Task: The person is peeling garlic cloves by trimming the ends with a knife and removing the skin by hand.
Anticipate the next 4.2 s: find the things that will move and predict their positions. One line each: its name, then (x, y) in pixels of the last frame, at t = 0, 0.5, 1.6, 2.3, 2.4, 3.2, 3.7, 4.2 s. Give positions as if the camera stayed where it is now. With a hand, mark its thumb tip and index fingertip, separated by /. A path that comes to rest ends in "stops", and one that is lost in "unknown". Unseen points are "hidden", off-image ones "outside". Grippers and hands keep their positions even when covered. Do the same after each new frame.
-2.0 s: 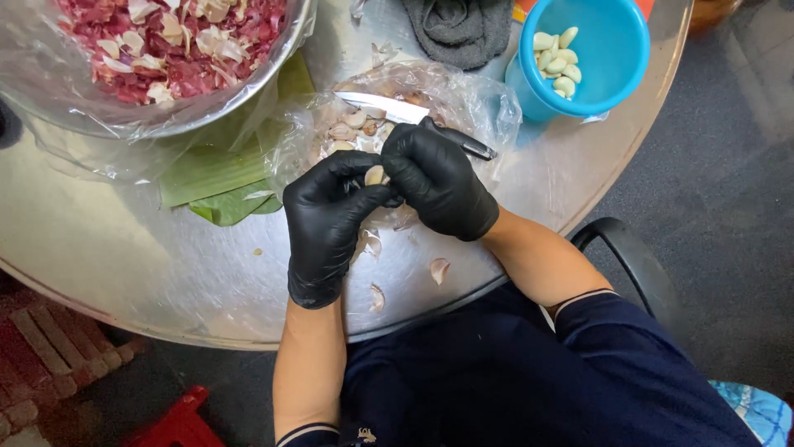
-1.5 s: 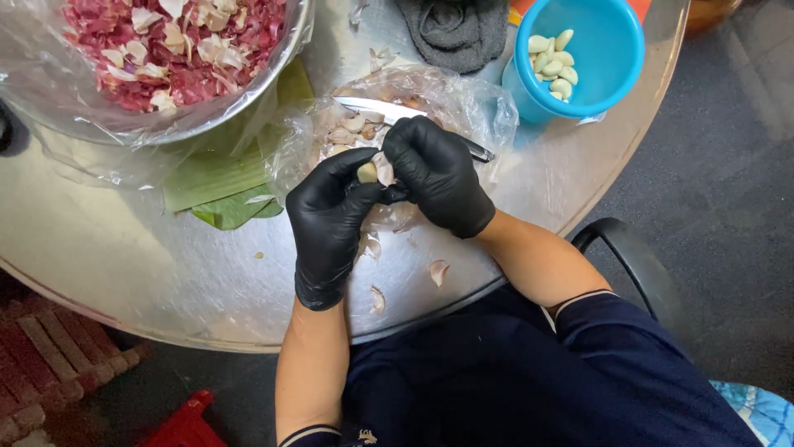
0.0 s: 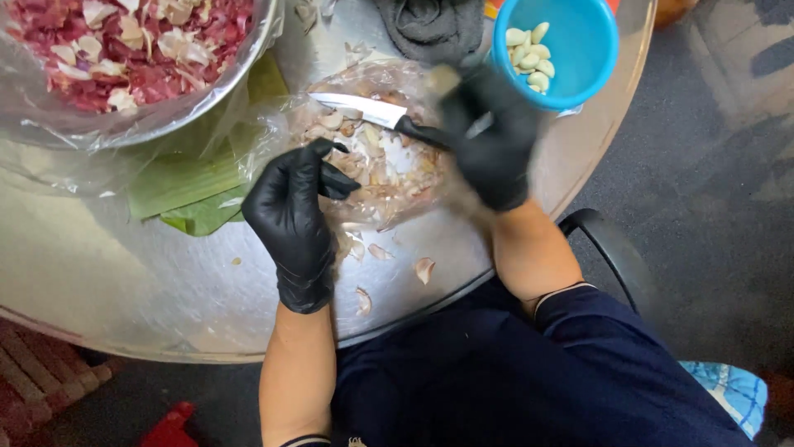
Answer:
black-handled knife: (390, 117) (390, 117) (390, 117) (390, 117) (390, 117) (380, 104) (342, 142) (337, 152)
slender garlic clove: hidden hidden hidden (340, 170) (339, 167) (315, 158) (335, 163) (338, 166)
left hand: (313, 150)/(330, 147) (351, 190)/(347, 172) (320, 156)/(330, 135) (360, 172)/(346, 154) (356, 169)/(343, 149) (326, 166)/(316, 133) (345, 168)/(328, 157) (346, 168)/(335, 165)
right hand: (436, 89)/(445, 72) (381, 155)/(352, 133) (358, 163)/(354, 148) (355, 159)/(359, 160) (354, 156)/(358, 165) (410, 136)/(391, 108) (382, 171)/(350, 140) (377, 179)/(345, 152)

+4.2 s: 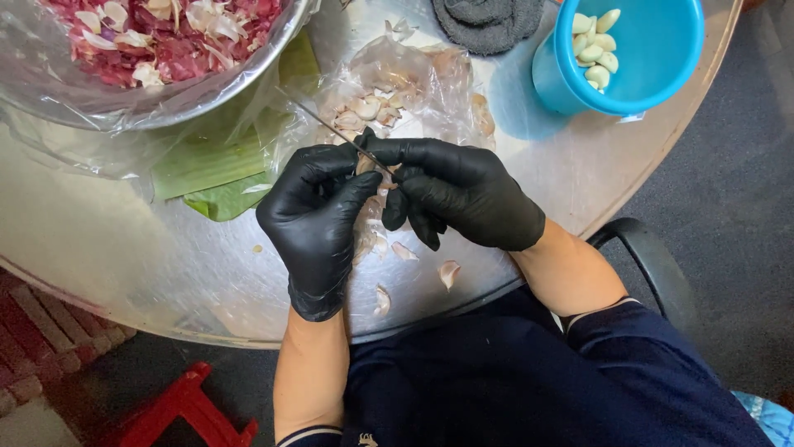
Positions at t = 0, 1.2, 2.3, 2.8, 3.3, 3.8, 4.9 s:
black-handled knife: (366, 154) hidden (363, 155) (374, 140) (455, 89) (373, 162) hidden
slender garlic clove: (365, 164) (335, 156) (368, 160) (367, 164) (344, 158) (359, 166) (362, 150)
left hand: (373, 166)/(362, 163) (331, 161)/(345, 145) (358, 159)/(353, 146) (376, 159)/(357, 149) (334, 155)/(339, 143) (349, 171)/(341, 150) (351, 161)/(353, 125)
right hand: (407, 182)/(373, 148) (427, 143)/(402, 130) (402, 186)/(378, 147) (414, 172)/(383, 153) (458, 121)/(442, 85) (413, 193)/(386, 152) (422, 168)/(392, 131)

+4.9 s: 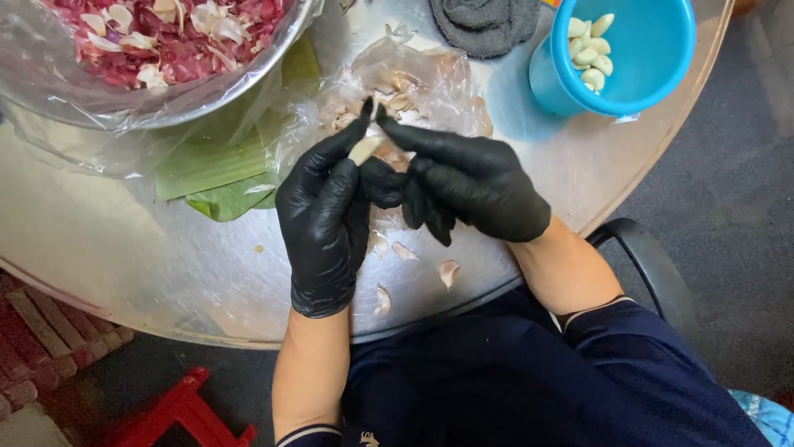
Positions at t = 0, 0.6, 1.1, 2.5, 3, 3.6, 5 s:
black-handled knife: hidden (384, 139) (374, 142) (609, 40) (452, 73) (454, 62) (385, 159)
clear plastic bag of garlic and skins: (395, 124) (395, 124) (395, 124) (412, 131) (401, 136) (399, 140) (407, 136)
left hand: (353, 161)/(355, 126) (369, 162)/(366, 143) (383, 167)/(372, 152) (423, 188)/(436, 151) (439, 196)/(462, 170) (420, 215)/(438, 193) (391, 170)/(375, 148)
right hand: (423, 167)/(393, 131) (415, 166)/(389, 137) (412, 169)/(390, 141) (594, 59)/(568, 50) (461, 104)/(435, 73) (465, 101)/(442, 67) (416, 182)/(388, 146)

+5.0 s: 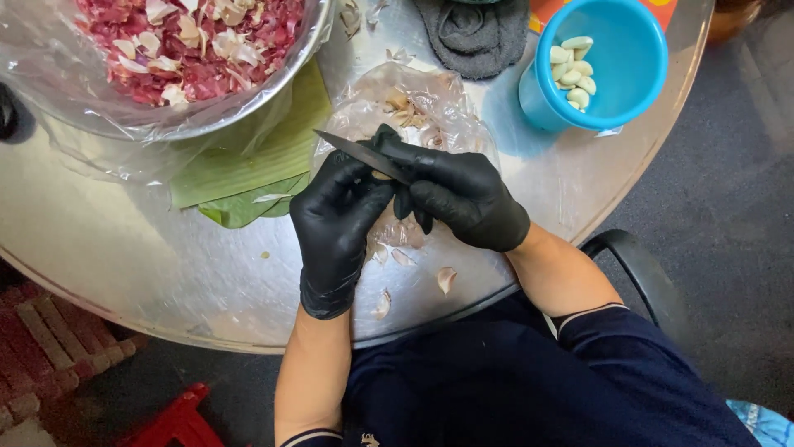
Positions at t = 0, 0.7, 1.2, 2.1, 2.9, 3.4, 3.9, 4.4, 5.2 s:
black-handled knife: (386, 166) hidden hidden (390, 129) (369, 172) (375, 157) (388, 143) (390, 130) (369, 166)
curved garlic clove: (381, 175) (385, 175) (373, 172) (368, 166) (374, 170) (376, 173) (365, 170) (343, 158) (361, 176)
left hand: (392, 177)/(377, 157) (386, 173)/(375, 167) (382, 169)/(368, 162) (355, 170)/(354, 160) (373, 167)/(358, 158) (373, 172)/(366, 168) (359, 169)/(347, 155) (345, 161)/(334, 141) (376, 172)/(358, 157)
right hand: (414, 187)/(389, 155) (416, 191)/(387, 161) (411, 198)/(382, 161) (415, 168)/(403, 139) (398, 201)/(376, 161) (405, 186)/(385, 159) (411, 172)/(389, 151) (417, 163)/(402, 131) (394, 193)/(380, 159)

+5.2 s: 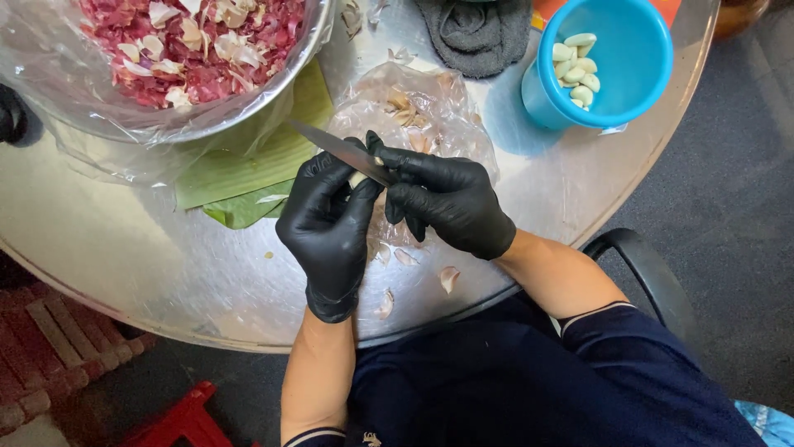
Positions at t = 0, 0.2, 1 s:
black-handled knife: (368, 166) (383, 162) (438, 109)
curved garlic clove: (360, 176) (367, 166) (313, 161)
left hand: (375, 172)/(356, 158) (362, 171)/(353, 154) (311, 162)/(317, 135)
right hand: (394, 192)/(380, 159) (405, 178)/(384, 152) (443, 147)/(428, 113)

